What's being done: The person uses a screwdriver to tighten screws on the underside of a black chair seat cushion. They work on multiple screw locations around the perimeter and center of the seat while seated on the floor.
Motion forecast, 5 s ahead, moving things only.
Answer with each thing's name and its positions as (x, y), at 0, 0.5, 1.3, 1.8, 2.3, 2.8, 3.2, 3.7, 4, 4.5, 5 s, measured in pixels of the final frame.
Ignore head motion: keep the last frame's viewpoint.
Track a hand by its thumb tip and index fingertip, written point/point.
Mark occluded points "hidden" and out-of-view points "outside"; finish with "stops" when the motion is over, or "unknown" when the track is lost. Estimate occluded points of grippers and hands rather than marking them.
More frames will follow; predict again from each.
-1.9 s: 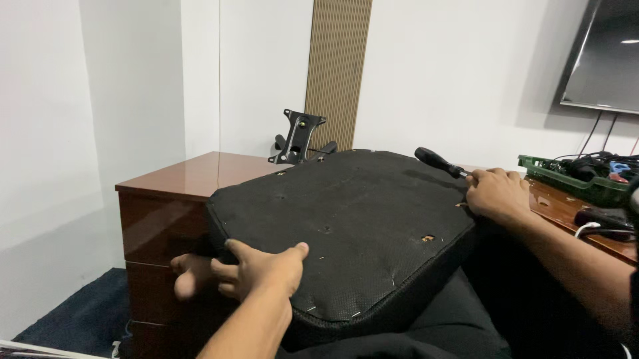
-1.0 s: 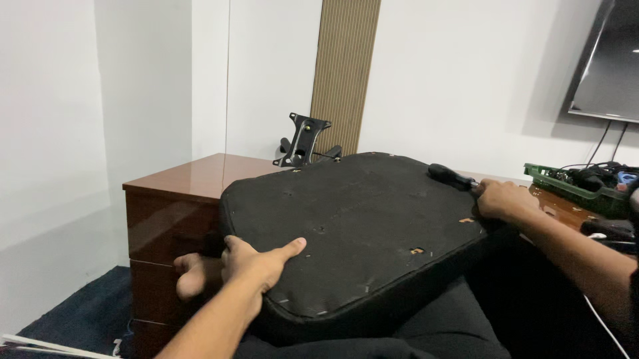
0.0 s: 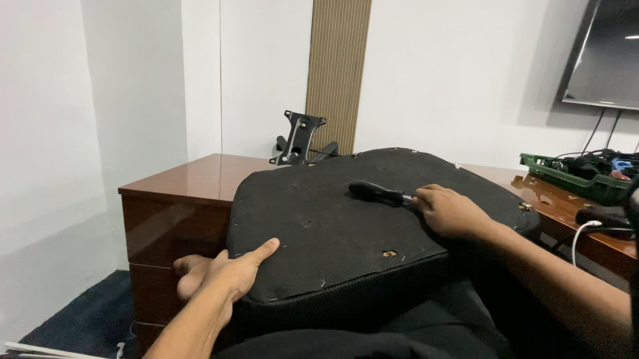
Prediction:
black chair seat cushion: (371, 224) (379, 233) (383, 231) (382, 229) (381, 230) (382, 230) (384, 230) (386, 231) (387, 230) (390, 230) (394, 231)
black-handled screwdriver: (397, 198) (398, 217) (479, 176) (497, 175) (453, 179) (371, 181) (340, 175) (327, 173) (331, 175) (336, 180) (341, 180)
left hand: (273, 243)/(231, 266) (254, 248)/(231, 257) (372, 261)/(342, 228) (329, 244)/(297, 220) (331, 253)/(301, 232) (333, 255)/(291, 221) (335, 257)/(283, 214) (330, 258)/(286, 216) (329, 257)/(294, 222) (329, 257)/(297, 228) (329, 258)/(285, 222)
right hand: (416, 200)/(418, 196) (423, 225)/(424, 223) (478, 188)/(462, 201) (492, 190)/(488, 198) (428, 189)/(418, 202) (352, 197)/(347, 209) (324, 193)/(321, 204) (313, 196)/(311, 204) (315, 196)/(311, 203) (315, 197)/(333, 175) (329, 183)/(350, 169)

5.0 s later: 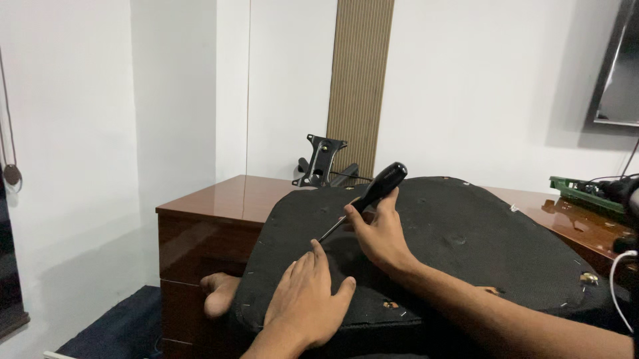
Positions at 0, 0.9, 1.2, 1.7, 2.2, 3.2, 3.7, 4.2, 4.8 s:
black-handled screwdriver: (362, 202) (384, 200) (370, 203) (358, 202) (353, 202) (361, 202) stops
left hand: (351, 278)/(309, 242) (350, 277)/(309, 246) (348, 273)/(316, 251) (348, 275)/(312, 251) (348, 275)/(317, 254) (348, 271)/(320, 243) (349, 272)/(321, 241) (348, 273)/(320, 242) (324, 270)/(283, 240)
right hand: (351, 205)/(372, 192) (386, 189)/(404, 192) (368, 193)/(380, 196) (352, 194)/(365, 190) (345, 201)/(355, 191) (365, 183)/(396, 159) (352, 193)/(394, 150) (361, 196)/(398, 152) (361, 191)/(395, 156)

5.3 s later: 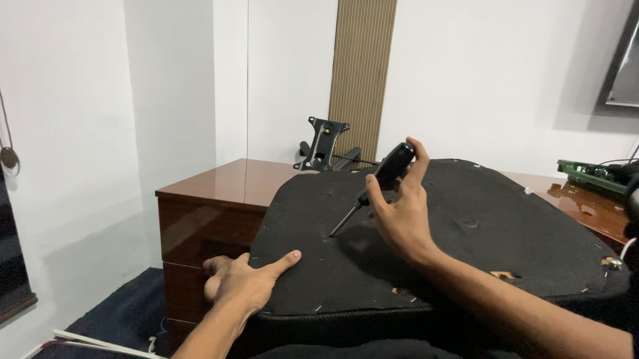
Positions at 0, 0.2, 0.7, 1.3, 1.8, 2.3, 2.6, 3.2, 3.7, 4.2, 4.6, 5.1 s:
black chair seat cushion: (425, 239) (431, 240) (455, 249) stops
black-handled screwdriver: (371, 191) (374, 189) (405, 183) (402, 183) (395, 179) (394, 180) (378, 180) stops
left hand: (296, 256)/(244, 261) (304, 256)/(251, 258) (326, 252)/(271, 251) (364, 255)/(352, 229) (364, 255)/(353, 231) (364, 258)/(351, 232) (365, 258)/(350, 231) (365, 259)/(352, 234) (366, 257)/(352, 231) (366, 258)/(352, 233) (365, 259)/(355, 236) (366, 258)/(351, 231)
right hand: (371, 179)/(411, 140) (375, 177)/(410, 137) (404, 169)/(444, 126) (399, 172)/(417, 150) (385, 181)/(397, 168) (380, 173)/(389, 172) (367, 185)/(388, 160) (369, 182)/(378, 181) (374, 179)/(381, 166) (364, 183)/(379, 183) (379, 178)/(384, 164) (364, 184)/(379, 180)

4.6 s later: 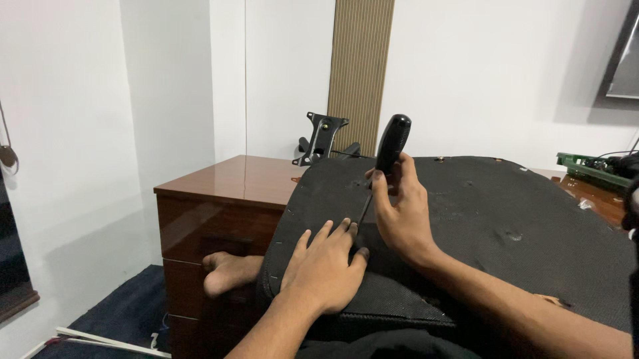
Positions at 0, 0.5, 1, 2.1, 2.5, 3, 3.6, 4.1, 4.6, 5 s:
right hand: (376, 171)/(380, 158) (360, 178)/(375, 174) (372, 177)/(372, 168) (363, 175)/(374, 176) (375, 173)/(390, 151) (368, 170)/(384, 168) (374, 173)/(376, 170) (363, 179)/(380, 166) (363, 180)/(365, 183) (369, 178)/(378, 165)

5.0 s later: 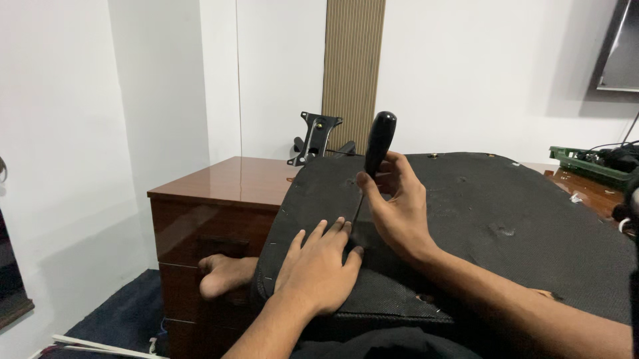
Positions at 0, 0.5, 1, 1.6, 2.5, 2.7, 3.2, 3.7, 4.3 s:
black-handled screwdriver: (369, 171) (371, 179) (375, 169) (390, 176) (385, 170) (389, 172) (380, 166) (389, 172) (389, 171)
right hand: (362, 176)/(371, 163) (360, 174)/(361, 177) (365, 169)/(371, 167) (375, 167)/(381, 170) (381, 170)/(377, 168) (380, 165)/(379, 173) (375, 170)/(386, 157) (377, 163)/(383, 165) (383, 166)/(386, 166)

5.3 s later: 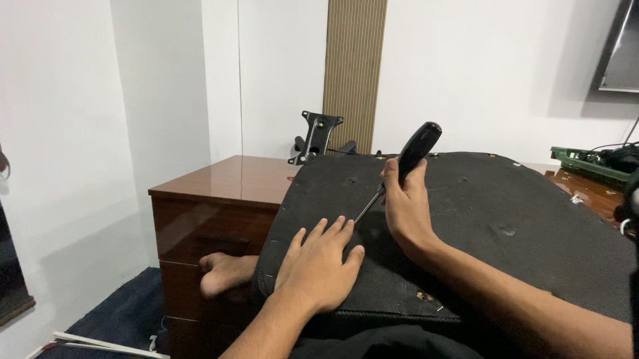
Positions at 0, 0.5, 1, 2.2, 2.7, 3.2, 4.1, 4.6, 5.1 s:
right hand: (392, 162)/(394, 168) (382, 166)/(399, 151) (377, 163)/(393, 154) (382, 165)/(390, 159) (384, 164)/(392, 159) (383, 164)/(387, 161) (388, 163)/(400, 156) (391, 166)/(397, 163) (384, 166)/(394, 165)

